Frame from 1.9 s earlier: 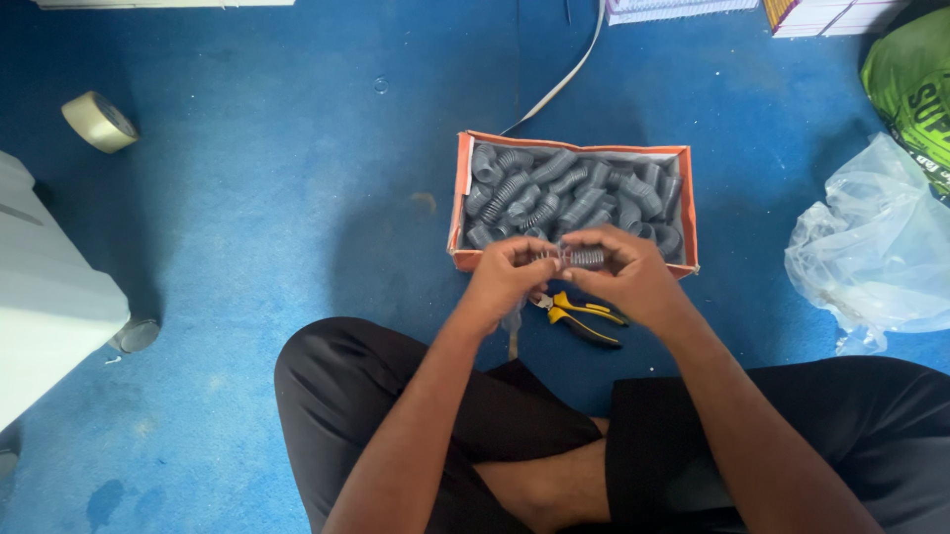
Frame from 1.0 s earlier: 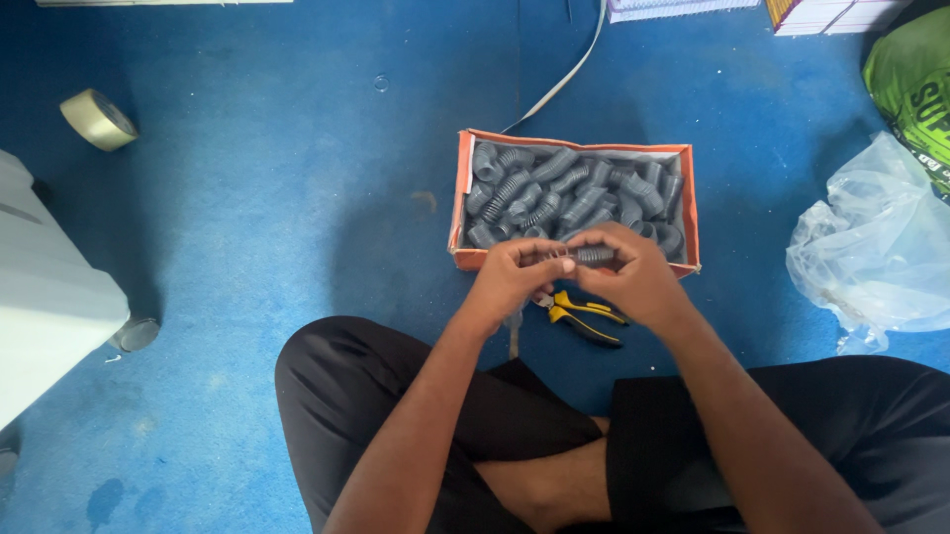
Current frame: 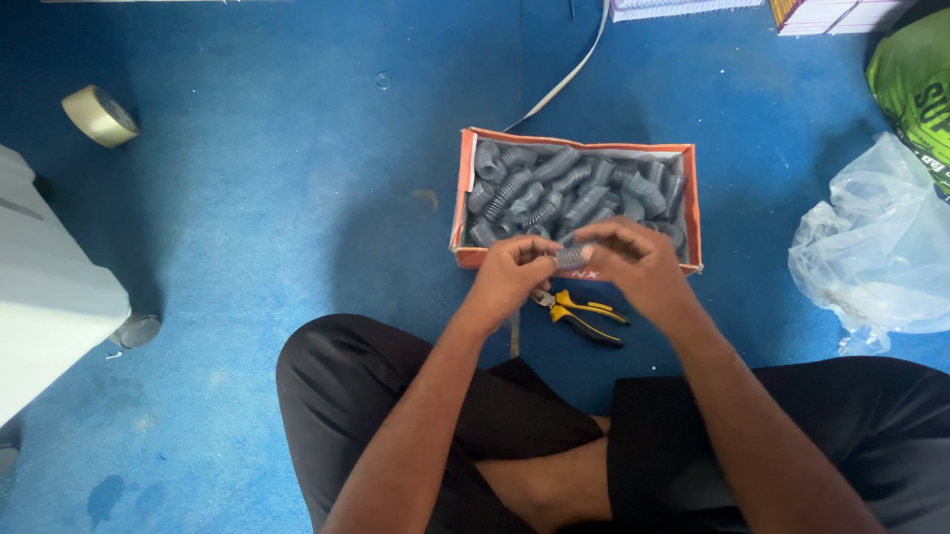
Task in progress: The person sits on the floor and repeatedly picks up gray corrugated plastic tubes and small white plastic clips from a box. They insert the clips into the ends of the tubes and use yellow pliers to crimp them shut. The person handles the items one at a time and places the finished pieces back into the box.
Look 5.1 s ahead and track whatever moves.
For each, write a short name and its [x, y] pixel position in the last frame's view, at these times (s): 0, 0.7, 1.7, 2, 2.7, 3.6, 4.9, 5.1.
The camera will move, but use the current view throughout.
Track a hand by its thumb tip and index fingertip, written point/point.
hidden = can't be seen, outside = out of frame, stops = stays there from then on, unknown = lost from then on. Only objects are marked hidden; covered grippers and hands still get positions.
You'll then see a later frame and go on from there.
gray ribbed coil tube: [566, 258] [570, 255] [576, 258] [570, 256] [571, 266] [573, 255] [587, 277] [587, 264]
left hand: [556, 259]/[566, 252] [563, 266]/[568, 261] [572, 266]/[571, 247] [560, 266]/[568, 242] [563, 271]/[565, 251] [563, 265]/[568, 245] [583, 288]/[583, 266] [580, 278]/[585, 266]
right hand: [588, 253]/[580, 240] [573, 270]/[574, 233] [580, 275]/[575, 250] [588, 265]/[583, 242] [568, 286]/[559, 255] [584, 266]/[586, 241] [595, 298]/[587, 265] [599, 281]/[595, 252]

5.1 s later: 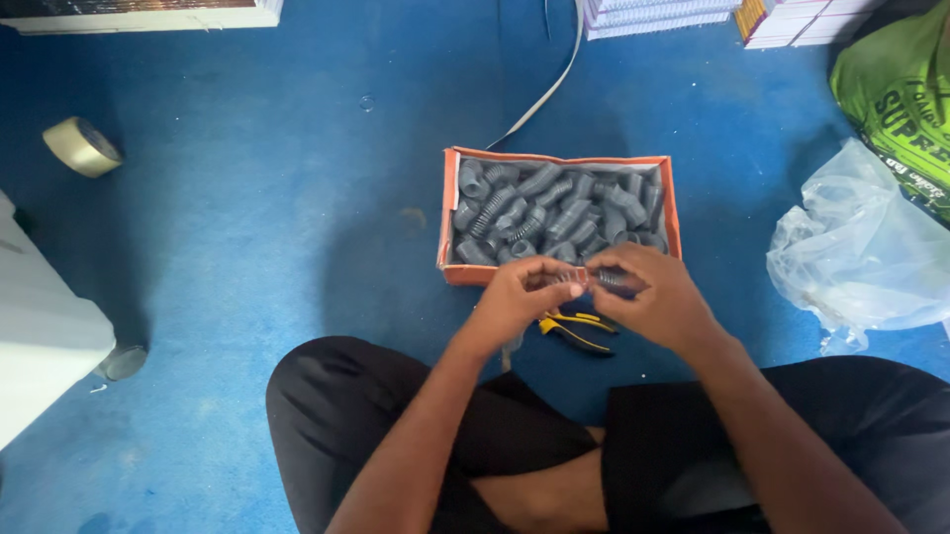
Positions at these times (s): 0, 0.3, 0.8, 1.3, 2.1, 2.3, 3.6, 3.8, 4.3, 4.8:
left hand: [576, 289]/[580, 277] [561, 281]/[571, 276] [563, 286]/[567, 280] [573, 292]/[573, 286] [566, 281]/[575, 269] [557, 281]/[570, 263] [577, 294]/[575, 272] [571, 289]/[574, 266] [562, 283]/[572, 260] [569, 293]/[576, 267]
right hand: [595, 292]/[589, 264] [593, 287]/[590, 261] [578, 305]/[575, 272] [575, 303]/[568, 274] [591, 293]/[590, 263] [595, 292]/[592, 259] [582, 307]/[571, 279] [585, 299]/[579, 271] [591, 291]/[585, 260] [581, 313]/[563, 272]

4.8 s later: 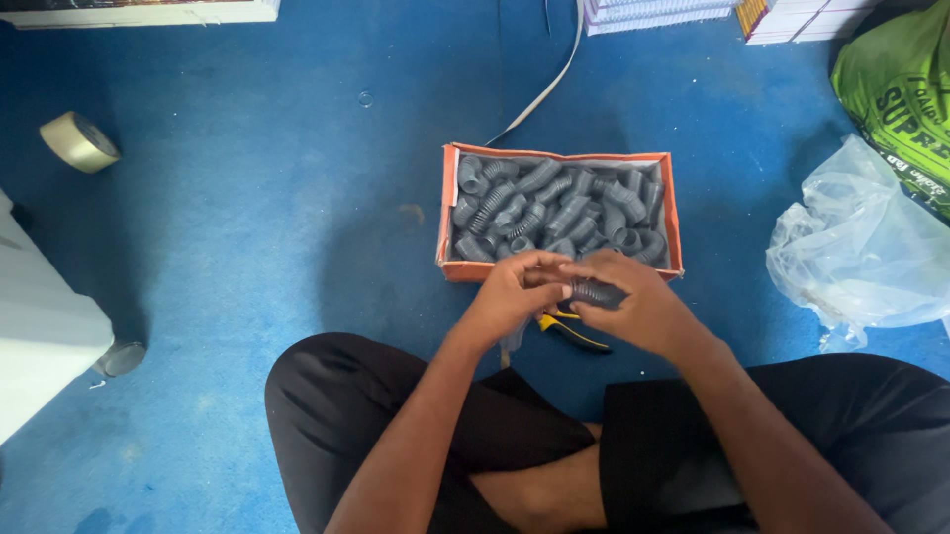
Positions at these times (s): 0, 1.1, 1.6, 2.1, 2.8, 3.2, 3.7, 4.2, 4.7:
right hand: [579, 310]/[562, 269] [587, 291]/[586, 263] [576, 301]/[570, 268] [566, 316]/[557, 276] [574, 298]/[568, 269] [580, 287]/[575, 262] [586, 284]/[582, 257] [566, 307]/[557, 274] [577, 296]/[564, 269]

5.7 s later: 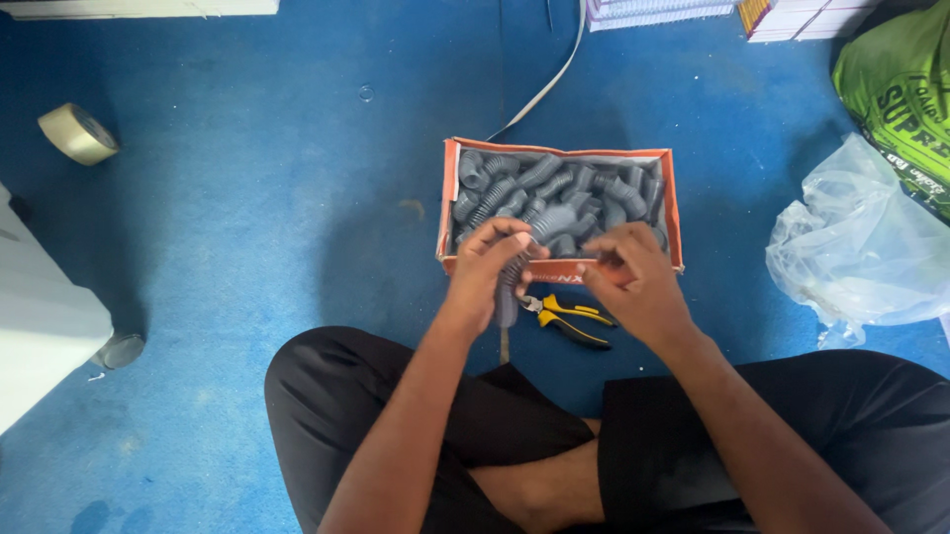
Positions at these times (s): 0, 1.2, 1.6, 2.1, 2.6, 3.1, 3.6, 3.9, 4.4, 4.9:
gray ribbed coil tube: [514, 267] [497, 266] [500, 266] [514, 271] [516, 273] [516, 274] [515, 279] [499, 289] [498, 282] [521, 271]
short gray ribbed coil piece: hidden hidden hidden hidden hidden hidden [550, 210] [517, 206] [535, 221] [535, 221]
yellow and black pliers: [561, 314] [561, 306] [560, 287] [566, 290] [572, 290] [571, 290] [569, 287] [564, 300] [562, 298] [565, 308]
left hand: [524, 235]/[529, 230] [495, 225]/[501, 221] [500, 227]/[508, 220] [520, 234]/[526, 229] [523, 233]/[530, 233] [527, 231]/[535, 230] [522, 228]/[531, 227] [500, 220]/[515, 221] [489, 212]/[496, 225] [506, 240]/[520, 219]
right hand: [583, 273]/[589, 250] [561, 326]/[589, 322] [572, 282]/[554, 292] [572, 278]/[551, 300] [571, 284]/[558, 293] [559, 306]/[553, 312] [555, 297]/[549, 301] [563, 320]/[572, 307] [569, 330]/[574, 280] [554, 280]/[537, 284]

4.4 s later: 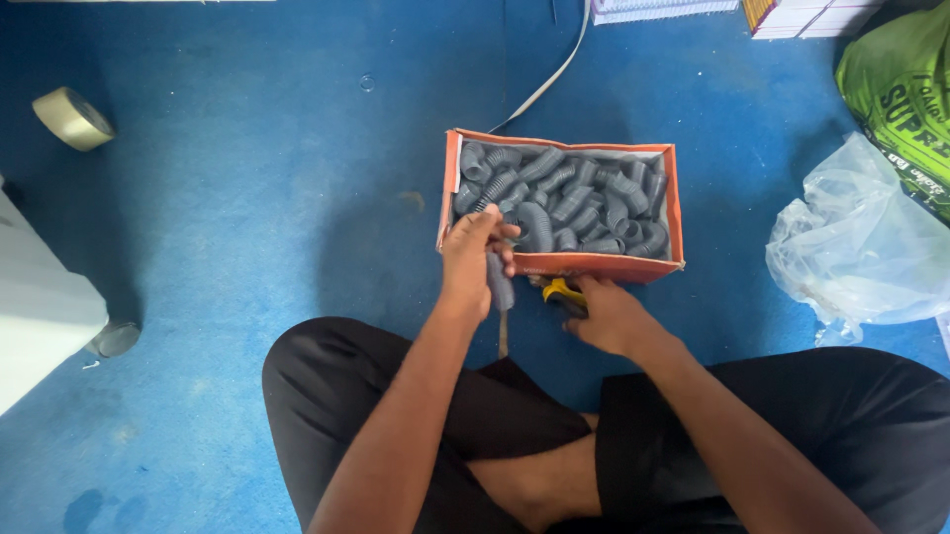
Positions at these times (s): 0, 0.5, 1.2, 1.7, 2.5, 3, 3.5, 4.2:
gray ribbed coil tube: [499, 279] [522, 268] [552, 260] [546, 254] [555, 253] [556, 252] [555, 259] [563, 266]
left hand: [491, 208]/[497, 221] [507, 237]/[521, 215] [556, 243]/[561, 231] [571, 269]/[557, 238] [557, 256]/[563, 240] [554, 253]/[564, 237] [547, 249]/[556, 242] [561, 264]/[571, 256]
right hand: [569, 327]/[574, 277] [555, 276]/[538, 281] [546, 286]/[539, 269] [578, 256]/[568, 255] [584, 255]/[575, 252] [590, 248]/[582, 249] [575, 260]/[570, 259] [567, 281]/[562, 250]

